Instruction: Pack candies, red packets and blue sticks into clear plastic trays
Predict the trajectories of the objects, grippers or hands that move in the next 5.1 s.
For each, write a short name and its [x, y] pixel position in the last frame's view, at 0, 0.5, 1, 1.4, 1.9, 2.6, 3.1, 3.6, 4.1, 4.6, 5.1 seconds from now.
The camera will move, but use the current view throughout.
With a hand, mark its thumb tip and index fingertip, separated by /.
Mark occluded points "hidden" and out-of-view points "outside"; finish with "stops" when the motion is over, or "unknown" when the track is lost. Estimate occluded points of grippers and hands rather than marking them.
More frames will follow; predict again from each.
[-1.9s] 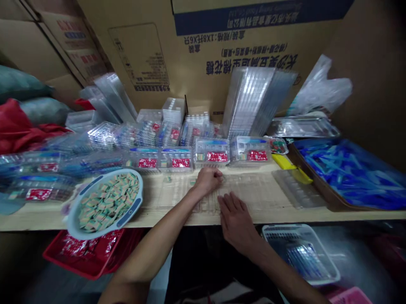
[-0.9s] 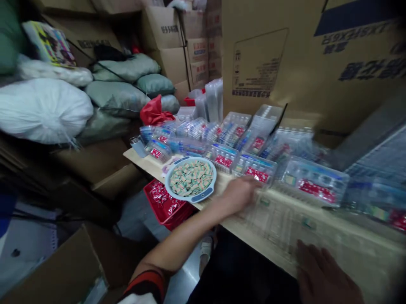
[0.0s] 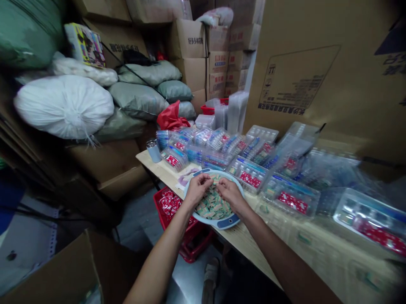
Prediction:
small green wrapped candy: hidden hidden hidden hidden [215, 184] [212, 182] [216, 180] [231, 174] outside outside hidden
left hand: [213, 180]/[210, 182] [217, 188]/[214, 181] [219, 186]/[218, 184] [216, 184]/[214, 180] [217, 185]/[213, 181] [212, 183]/[211, 179] [218, 184]/[216, 181] [238, 178]/[230, 168] outside outside outside
right hand: [215, 184]/[215, 187] [217, 185]/[217, 184] [217, 185]/[217, 184] [219, 180]/[218, 183] [219, 183]/[218, 184] [222, 182]/[222, 185] [217, 184]/[219, 182] [365, 296]/[343, 275] outside outside outside

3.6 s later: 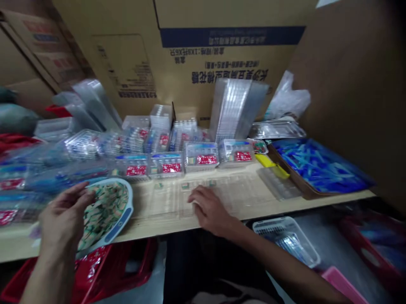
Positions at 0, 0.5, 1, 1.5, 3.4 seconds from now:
small green wrapped candy: [89, 189] [239, 175] [241, 176] hidden hidden
left hand: [97, 190]/[89, 183] [236, 181]/[240, 179] [236, 181]/[239, 181] [234, 187]/[241, 187] unknown
right hand: [196, 207]/[186, 205] [245, 217]/[236, 204] [246, 224]/[237, 207] [243, 220]/[236, 204] [223, 198]/[217, 191]

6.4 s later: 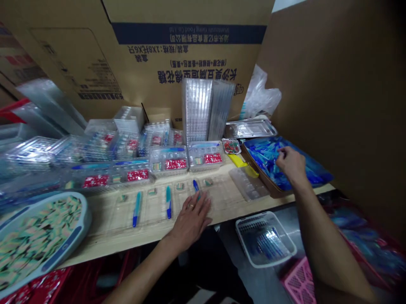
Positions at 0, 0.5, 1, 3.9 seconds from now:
left hand: [209, 219]/[210, 201] [213, 217]/[214, 204] [211, 217]/[213, 207] outside
right hand: [276, 155]/[274, 153] [281, 157]/[279, 153] [269, 163]/[266, 155] [131, 257]/[110, 240]

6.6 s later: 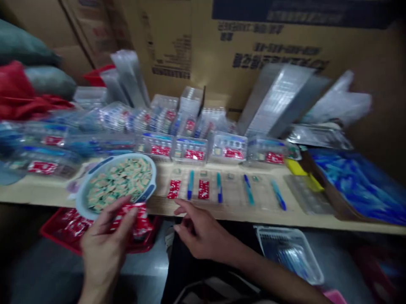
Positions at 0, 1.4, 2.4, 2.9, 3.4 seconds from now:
blue and teal stick: [278, 195] [278, 195] [278, 195] [278, 195] [282, 186]
red patterned packet: [130, 213] [235, 193] stops
red patterned packet: [141, 223] [270, 196] stops
left hand: [134, 209]/[124, 197] [238, 211]/[243, 196] [194, 200]/[194, 182] [190, 200]/[188, 184] [186, 199]/[176, 185]
right hand: [178, 230]/[173, 207] [293, 206]/[294, 187] [304, 197]/[314, 186] [299, 195]/[309, 183] [265, 195]/[272, 183]

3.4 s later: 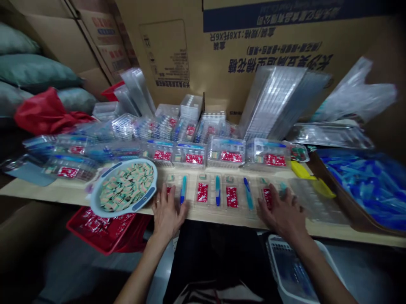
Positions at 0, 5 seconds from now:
left hand: [183, 201]/[175, 188] [79, 147]/[71, 144]

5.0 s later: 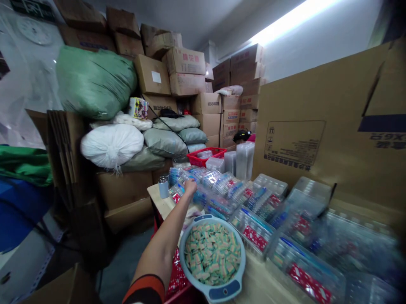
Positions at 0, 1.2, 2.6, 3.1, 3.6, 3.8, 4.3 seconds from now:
left hand: [197, 182]/[194, 177] [214, 200]/[218, 187] [224, 191]/[221, 183] [229, 197]/[236, 188] [275, 219]/[289, 209] [278, 222]/[290, 214] outside

